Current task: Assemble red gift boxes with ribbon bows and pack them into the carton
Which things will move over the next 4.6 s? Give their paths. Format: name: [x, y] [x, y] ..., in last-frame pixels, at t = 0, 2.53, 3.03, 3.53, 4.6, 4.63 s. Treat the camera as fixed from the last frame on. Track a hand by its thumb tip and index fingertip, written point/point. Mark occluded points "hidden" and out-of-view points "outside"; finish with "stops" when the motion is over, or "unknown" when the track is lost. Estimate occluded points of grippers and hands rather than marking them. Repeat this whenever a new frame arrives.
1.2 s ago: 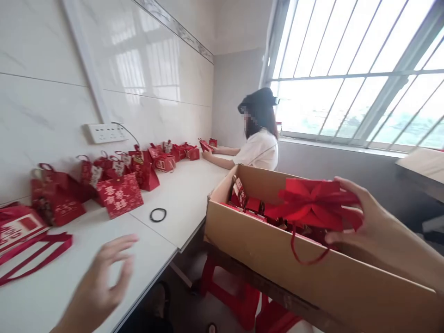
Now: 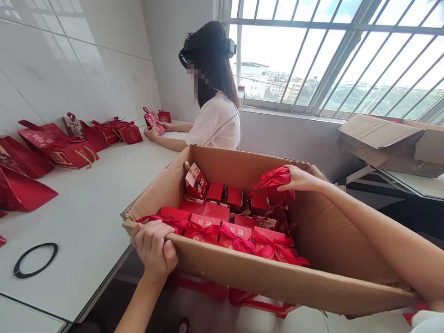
left hand: [168, 241]/[174, 232] [171, 263]/[167, 234] outside unknown

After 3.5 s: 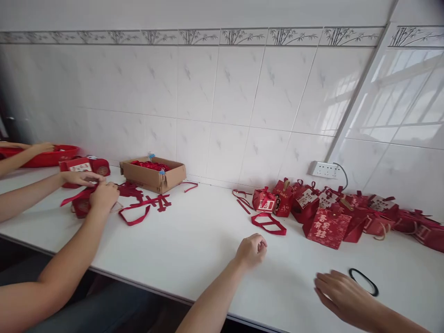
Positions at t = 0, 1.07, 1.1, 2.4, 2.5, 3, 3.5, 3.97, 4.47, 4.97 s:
small red gift box with white label: [264, 201] [264, 201] [263, 199] [275, 226] [276, 228] [275, 226] [275, 197] [264, 197] stops
loose red ribbon loop: [268, 224] [268, 224] [268, 224] [268, 224] [268, 224] [268, 224] [268, 224] [268, 224] [264, 219] [261, 217]
left hand: [263, 248]/[268, 251] [249, 222]/[253, 225] [250, 223]/[253, 225] [276, 223]/[264, 210] [275, 224]/[264, 211] [272, 222]/[263, 212] [250, 211]/[247, 208] [253, 219]/[251, 214] [254, 222]/[256, 219] [254, 224]/[257, 220]
right hand: [313, 279]/[316, 290] [260, 196]/[273, 193] [259, 196]/[273, 192] [284, 245]/[281, 211] [286, 238]/[286, 209] [285, 240]/[284, 216] [271, 204]/[286, 194] [257, 201]/[273, 195] [268, 232]/[263, 213] [269, 223]/[265, 223]

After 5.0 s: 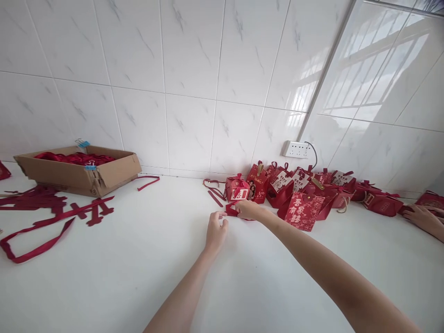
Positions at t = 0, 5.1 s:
red petal-top gift box with gold rope handle: [341, 200] [253, 226]
loose red ribbon loop: [233, 211] [222, 199]
left hand: [224, 221]/[227, 216] [245, 221]/[243, 205]

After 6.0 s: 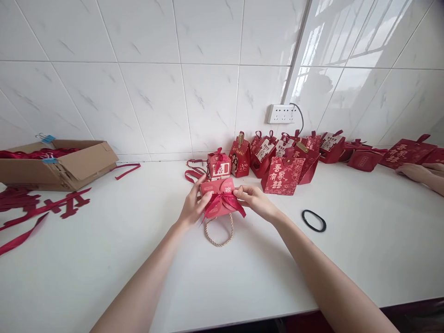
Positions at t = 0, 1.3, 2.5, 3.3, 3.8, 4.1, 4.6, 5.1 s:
left hand: [211, 190]/[206, 175] [211, 191]/[210, 178] [227, 201]/[217, 179] [228, 197]/[214, 175] [225, 196]/[214, 183] [224, 195]/[214, 185] [214, 192]/[204, 188] [209, 187]/[206, 194]
right hand: [233, 190]/[242, 200] [233, 190]/[238, 199] [229, 196]/[230, 184] [230, 192]/[228, 183] [236, 188]/[241, 197] unknown

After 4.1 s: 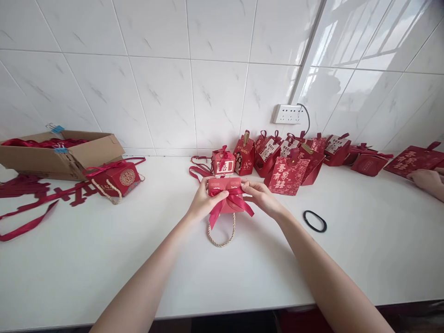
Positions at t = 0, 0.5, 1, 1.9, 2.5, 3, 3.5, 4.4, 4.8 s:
red petal-top gift box with gold rope handle: [225, 196] [228, 194] [227, 192] [237, 183] [231, 184] [234, 184] [291, 232] hidden hidden
left hand: [230, 191]/[219, 181] [219, 188]/[210, 183] [215, 183]/[211, 189] [202, 180]/[204, 183] [228, 185]/[211, 169] unknown

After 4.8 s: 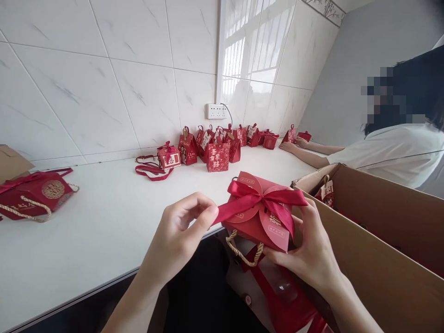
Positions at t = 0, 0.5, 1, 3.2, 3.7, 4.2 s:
red petal-top gift box with gold rope handle: [259, 213] [262, 213] [258, 213] [357, 208] hidden hidden
left hand: [217, 206]/[214, 224] [228, 212]/[222, 223] [214, 213]/[205, 232] unknown
right hand: [261, 241]/[282, 194] [262, 240]/[281, 195] [264, 233]/[279, 193] [365, 215]/[375, 203] unknown

